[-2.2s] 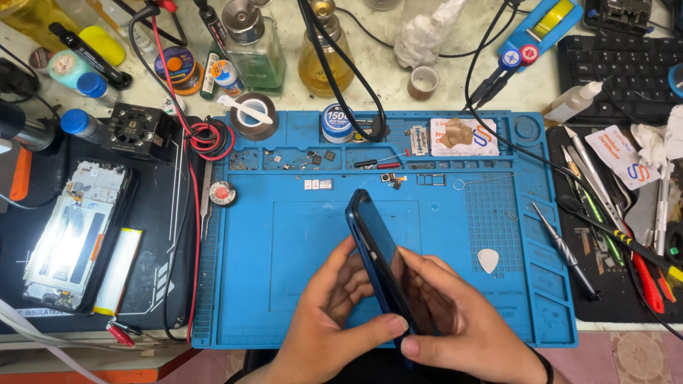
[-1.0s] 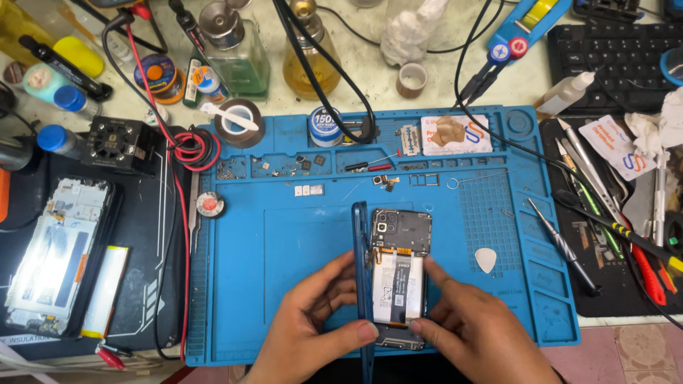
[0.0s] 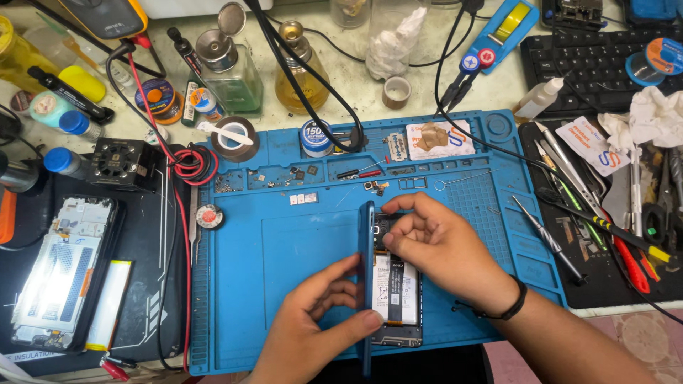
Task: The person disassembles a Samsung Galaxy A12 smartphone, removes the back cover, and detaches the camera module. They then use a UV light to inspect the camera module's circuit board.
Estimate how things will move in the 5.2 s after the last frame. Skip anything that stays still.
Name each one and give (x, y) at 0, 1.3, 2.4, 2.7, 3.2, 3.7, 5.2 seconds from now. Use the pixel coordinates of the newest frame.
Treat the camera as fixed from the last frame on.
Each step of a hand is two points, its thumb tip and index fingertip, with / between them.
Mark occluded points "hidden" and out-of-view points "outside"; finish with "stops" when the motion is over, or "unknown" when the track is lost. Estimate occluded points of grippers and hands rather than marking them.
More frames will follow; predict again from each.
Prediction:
blue phone back cover: (367, 284) (371, 266) stops
tiny dark module with flex cable: (383, 237) (421, 241) (420, 235) (419, 234) (385, 220) (384, 222) (395, 233)
black and yellow brush: (603, 225) (603, 225) (603, 225) (603, 225) (603, 225) (589, 218) (469, 256)
left hand: (378, 322)/(363, 257) (408, 254)/(401, 194) (409, 246)/(395, 193) (411, 252)/(386, 190) (374, 233)/(332, 178) (373, 230)/(326, 171) (384, 240)/(347, 179)
right hand: (389, 242)/(386, 217) (431, 259)/(433, 237) (431, 240)/(435, 223) (428, 245)/(432, 225) (443, 266)/(449, 247) (594, 224)/(603, 210) (483, 270)/(455, 249)

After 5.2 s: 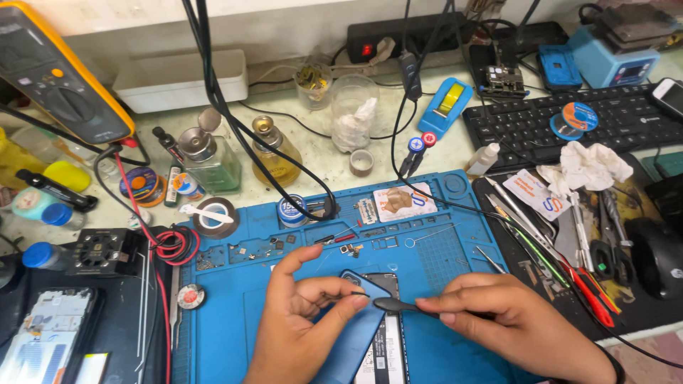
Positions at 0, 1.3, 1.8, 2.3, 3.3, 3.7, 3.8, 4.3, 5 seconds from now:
tiny dark module with flex cable: (365, 297) (353, 277) hidden hidden hidden hidden hidden hidden hidden
black and yellow brush: (443, 308) (552, 213) hidden hidden hidden hidden hidden hidden hidden
silver curved tweezers with holes: (523, 219) (523, 219) (547, 211) (442, 202) (160, 176) (150, 171) (151, 177) (136, 192) (320, 284)
small black bottle: (170, 146) (170, 146) (170, 146) (170, 146) hidden hidden hidden (123, 179) (290, 266)
small black bottle cap: (159, 132) (159, 132) (159, 132) (159, 132) hidden hidden hidden hidden (256, 261)
left hand: (356, 304)/(317, 249) (350, 285)/(330, 257) (350, 289)/(341, 266) (349, 294)/(346, 277) (354, 297)/(362, 280) (369, 288)/(369, 274) (371, 282)/(372, 273) (364, 296)/(359, 286) (322, 323)/(328, 322)
right hand: (450, 324)/(423, 305) (543, 254)/(555, 245) (563, 250)/(572, 232) (427, 265)/(411, 245) (182, 146)/(158, 139) (167, 146)/(148, 136) (162, 147)/(147, 140) (136, 167)/(109, 159) (290, 266)/(275, 248)

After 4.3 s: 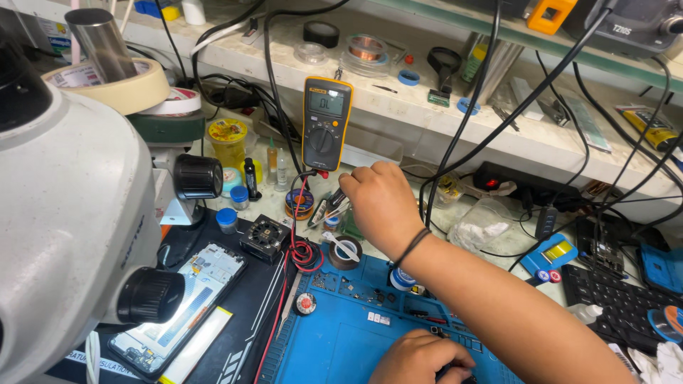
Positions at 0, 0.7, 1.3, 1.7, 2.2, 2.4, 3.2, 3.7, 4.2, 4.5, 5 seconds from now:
silver curved tweezers with holes: (335, 209) (487, 341) (497, 353) (512, 351) (539, 352) (527, 378) outside outside hidden hidden hidden
small black bottle: (339, 198) (458, 317) (466, 338) (470, 337) (468, 357) (470, 362) (463, 347) (479, 370) (487, 382) stops
small black bottle cap: hidden (479, 300) (492, 323) (493, 321) (521, 357) (522, 369) (533, 375) stops
left hand: (467, 375)/(464, 364) (460, 374)/(471, 375) outside outside outside outside outside outside outside outside outside
right hand: (357, 197)/(346, 185) (485, 317)/(475, 299) (494, 334)/(491, 317) (505, 335)/(497, 314) (533, 372)/(525, 358) outside/(523, 364) outside outside outside outside outside

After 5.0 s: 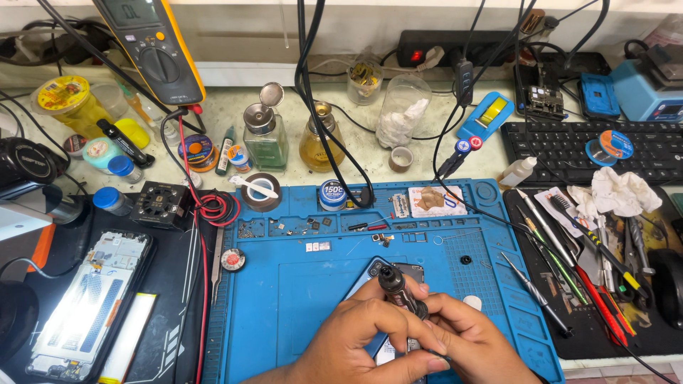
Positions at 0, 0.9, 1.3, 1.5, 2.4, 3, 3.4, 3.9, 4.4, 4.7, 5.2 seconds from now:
tiny dark module with flex cable: (439, 356) (432, 343) (431, 344) (429, 338) (424, 315) (403, 276) (390, 272) stops
silver curved tweezers with holes: hidden hidden (501, 286) (464, 298) (525, 216) (596, 228) (662, 240) (655, 245) (649, 241) (649, 243) (655, 233)
small black bottle: (401, 293) (386, 284) (404, 288) (426, 306) (518, 224) (511, 222) stops
left hand: (435, 365)/(410, 342) (427, 350)/(398, 332) (427, 356)/(409, 337) (438, 370)/(419, 353) (417, 322)/(388, 316) (398, 286)/(373, 284) stops
right hand: (430, 331)/(415, 319) (435, 337)/(422, 321) (456, 319)/(454, 293) (433, 331)/(422, 295) (509, 229)/(522, 212) (604, 224)/(596, 214) (614, 214)/(608, 214) (590, 214)/(596, 213) (584, 211)/(592, 211) (579, 211)/(586, 214) (608, 209)/(604, 206)

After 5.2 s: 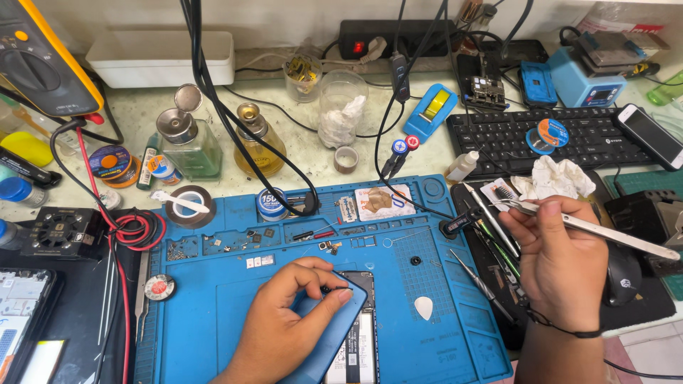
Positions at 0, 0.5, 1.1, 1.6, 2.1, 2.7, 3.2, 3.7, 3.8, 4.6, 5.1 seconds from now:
tiny dark module with flex cable: (341, 288) (358, 306) (368, 343) (381, 367) (380, 367) (375, 368) stops
silver curved tweezers with holes: (589, 227) (534, 270) (493, 328) (495, 351) (492, 362) (488, 360) (489, 360) (490, 360) (490, 360) (490, 362) (490, 368)
left hand: (343, 299)/(316, 299) (353, 318)/(319, 311) (359, 355)/(312, 345) (361, 377)/(311, 364) (361, 379)/(312, 366) (363, 381)/(312, 371) stops
right hand: (547, 205)/(544, 201) (501, 272)/(493, 258) (462, 330)/(454, 312) (473, 355)/(467, 331) (466, 358)/(465, 345) (462, 357)/(464, 340) (464, 358)/(464, 338) (465, 362)/(464, 342) (466, 362)/(464, 340) (465, 363)/(464, 349) (464, 362)/(466, 341)

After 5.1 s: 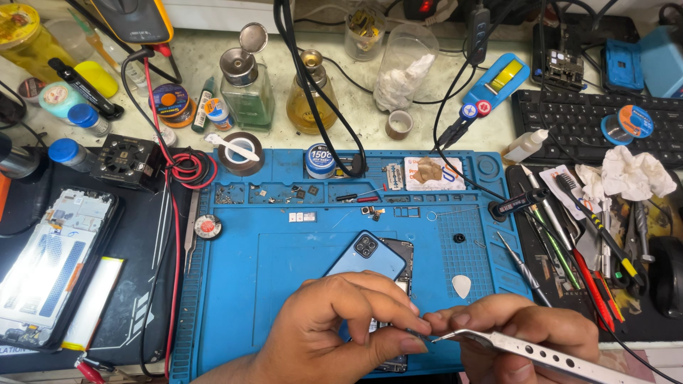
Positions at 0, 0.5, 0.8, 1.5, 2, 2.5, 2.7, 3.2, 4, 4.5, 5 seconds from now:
tiny dark module with flex cable: (425, 337) (426, 338) (426, 338) (427, 344) (426, 342) (426, 343) (427, 343) (436, 309) (559, 226) (666, 198) (658, 241)
silver curved tweezers with holes: (544, 354) (544, 355) (544, 355) (547, 359) (545, 353) (545, 356) (546, 353) (600, 301) outside (518, 329) (510, 333)
small black bottle: (516, 203) (516, 203) (516, 203) (516, 203) (516, 203) (516, 203) (516, 203) (516, 203) (547, 210) (630, 221) (633, 226)
left hand: (406, 346)/(356, 331) (408, 348)/(355, 333) (407, 347)/(355, 332) (410, 355)/(354, 335) (411, 352)/(357, 334) (412, 354)/(356, 335) (410, 352)/(356, 334) (427, 322)/(396, 313) (557, 232)/(543, 219) (644, 208)/(598, 177) (636, 249)/(587, 204)
right hand: (516, 344)/(518, 324) (516, 345)/(518, 324) (515, 344)/(518, 324) (527, 351)/(519, 327) (521, 341)/(517, 325) (520, 347)/(515, 327) (521, 345)/(516, 328) (549, 314)/(541, 305) (636, 362)/(621, 352) (503, 374)/(508, 372) (495, 377)/(507, 374)

